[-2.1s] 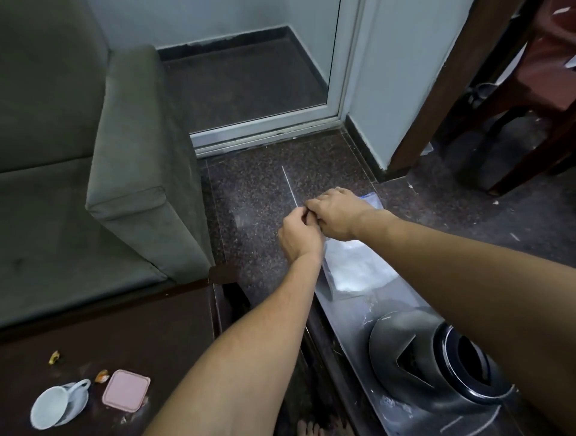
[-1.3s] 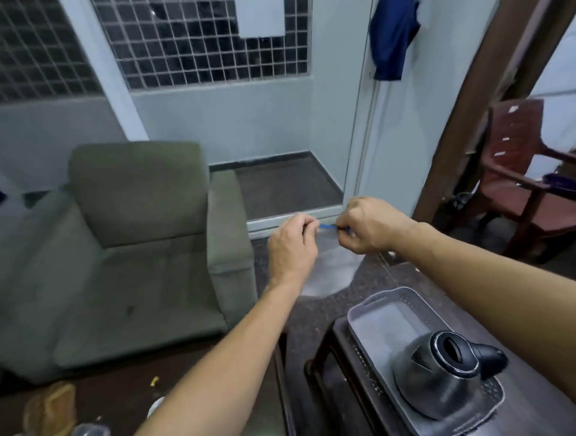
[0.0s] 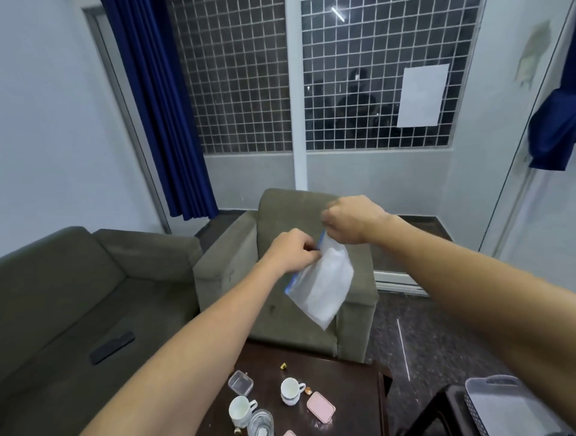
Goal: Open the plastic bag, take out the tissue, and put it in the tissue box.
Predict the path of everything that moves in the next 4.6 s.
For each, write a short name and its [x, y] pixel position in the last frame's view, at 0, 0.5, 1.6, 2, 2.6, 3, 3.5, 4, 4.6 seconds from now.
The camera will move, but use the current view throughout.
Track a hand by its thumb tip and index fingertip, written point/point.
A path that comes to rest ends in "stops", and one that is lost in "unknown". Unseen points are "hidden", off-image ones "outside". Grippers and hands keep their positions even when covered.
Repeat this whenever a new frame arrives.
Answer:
clear zip bag with blue seal: [321, 280] [288, 259] [209, 275] [224, 270] [221, 251] [236, 245] [262, 267] [311, 340] [333, 413]
white tissue: [324, 286] [290, 275] [218, 288] [230, 280] [224, 255] [236, 246] [262, 268] [355, 351] outside
left hand: [316, 253]/[306, 264] [282, 229]/[289, 235] [223, 249]/[222, 255] [239, 238]/[242, 242] [254, 239]/[253, 243] [223, 207]/[227, 213] [245, 254]/[244, 258] [289, 335]/[289, 336] [314, 400]/[315, 404]
right hand: [332, 224]/[331, 223] [282, 235]/[290, 242] [233, 250]/[242, 253] [247, 255]/[247, 254] [253, 249]/[243, 245] [257, 246]/[252, 245] [271, 269]/[270, 267] [362, 358]/[360, 356] outside

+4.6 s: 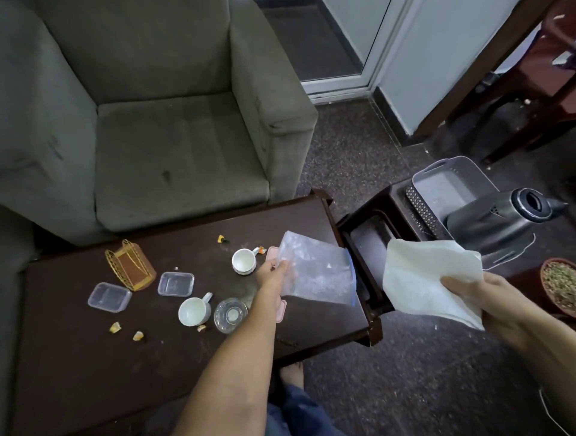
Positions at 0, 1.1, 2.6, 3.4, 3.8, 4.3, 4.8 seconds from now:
clear zip bag with blue seal: [317, 270] [288, 279] stops
white tissue: [432, 280] [281, 192] outside outside [2, 175] [58, 221] [121, 251]
left hand: [286, 263]/[286, 265] [251, 185]/[246, 182] outside outside outside outside/[2, 206] [92, 236]/[106, 233]
right hand: [445, 286]/[438, 284] [297, 199]/[291, 194] outside outside [39, 218]/[17, 194] [74, 249]/[77, 259] [124, 279]/[123, 285]

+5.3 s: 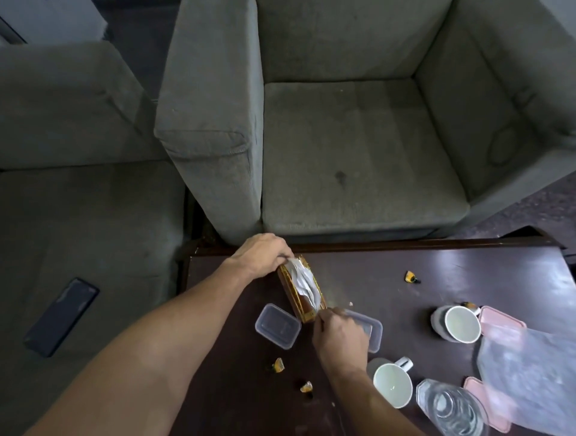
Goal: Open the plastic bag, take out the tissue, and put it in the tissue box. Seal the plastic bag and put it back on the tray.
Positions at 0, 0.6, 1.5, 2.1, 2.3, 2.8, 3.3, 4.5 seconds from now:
clear zip bag with blue seal: [531, 378] [531, 378] [562, 389] outside outside hidden hidden hidden
white tissue: [304, 282] [305, 287] [311, 292] stops
left hand: [286, 259]/[294, 258] [280, 252]/[303, 232] outside outside outside unknown
right hand: [323, 316]/[319, 322] [340, 323]/[337, 320] outside outside outside unknown

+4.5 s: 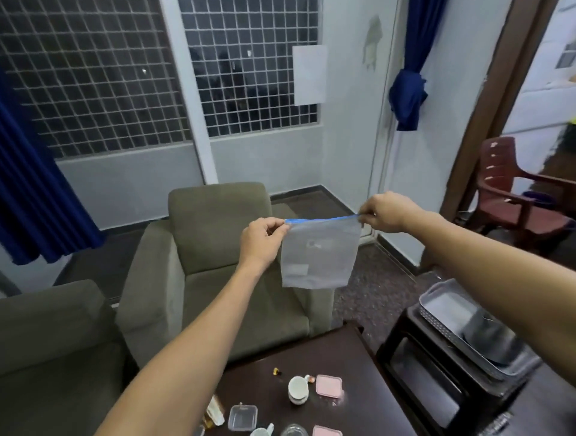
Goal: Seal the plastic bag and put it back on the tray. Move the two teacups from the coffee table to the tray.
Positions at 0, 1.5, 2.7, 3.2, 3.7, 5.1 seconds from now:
clear zip bag with blue seal: [320, 253] [446, 284] [435, 287] stops
white teacup: [299, 389] [299, 389] [299, 389] [299, 389] [299, 389] [321, 365]
left hand: [287, 225]/[287, 226] [426, 278]/[431, 278] [426, 277]/[414, 270] [410, 281]/[390, 275] [355, 313]/[344, 307] [309, 365]/[312, 364]
right hand: [362, 218]/[359, 222] [459, 259]/[459, 264] [455, 303]/[441, 306] [457, 309]/[444, 308] [394, 317]/[397, 319] [328, 373]/[316, 354]

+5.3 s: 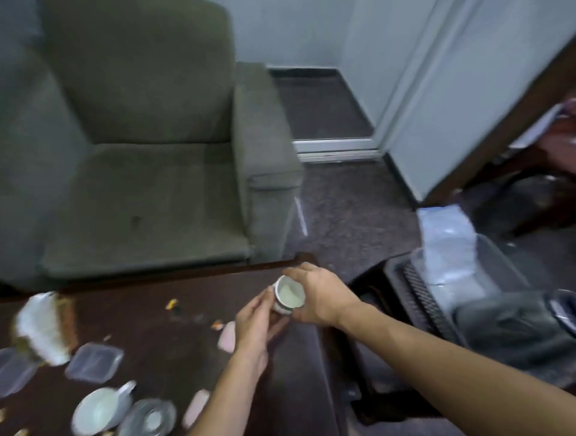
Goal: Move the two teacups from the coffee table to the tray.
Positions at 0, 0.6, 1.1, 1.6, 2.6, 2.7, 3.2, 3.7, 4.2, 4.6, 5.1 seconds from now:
white teacup: [289, 294] [487, 249] [475, 262] [468, 257] hidden hidden hidden hidden hidden [471, 258] [471, 258]
white teacup: [99, 411] [99, 411] [99, 411] [99, 411] [99, 411] [99, 411] [93, 412] [94, 410] [143, 336] [292, 261] [471, 251]
left hand: [275, 293]/[281, 292] [470, 267]/[460, 262] [462, 285]/[463, 277] [460, 283]/[461, 277] [116, 343]/[124, 326] [71, 374]/[80, 359] [71, 435]/[87, 404] [76, 432]/[92, 398] [119, 363]/[135, 327] [264, 285]/[277, 255] [444, 264]/[461, 246]
right hand: [278, 312]/[284, 274] [496, 259]/[490, 231] [485, 270]/[478, 246] [477, 263]/[478, 249] [162, 350]/[162, 334] [127, 381]/[130, 359] [94, 429]/[102, 388] [95, 430]/[103, 390] [136, 360]/[150, 325] [290, 281]/[296, 255] [477, 267]/[478, 244]

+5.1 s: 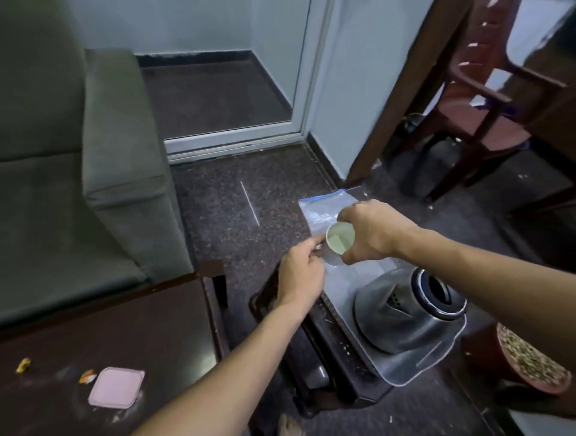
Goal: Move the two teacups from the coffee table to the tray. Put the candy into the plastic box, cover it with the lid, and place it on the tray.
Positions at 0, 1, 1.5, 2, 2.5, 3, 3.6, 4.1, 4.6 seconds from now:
white teacup: [338, 242] [386, 252] [381, 253] hidden hidden hidden hidden hidden hidden
yellow wrapped candy: [23, 365] [23, 365] [23, 365] [23, 365] [23, 365] [23, 365] [23, 365] [28, 363] outside
orange wrapped candy: [87, 377] [87, 377] [87, 377] [87, 377] [87, 377] [87, 376] [103, 365] [94, 366] [22, 395]
left hand: [311, 262]/[331, 237] [369, 271]/[382, 255] [370, 270]/[379, 255] unknown
right hand: [341, 259]/[345, 232] [386, 266]/[385, 244] [381, 271]/[385, 251] [258, 246]/[260, 245] [50, 390]/[46, 393] [58, 394]/[64, 388] [83, 375]/[88, 369] [69, 377]/[77, 374] outside

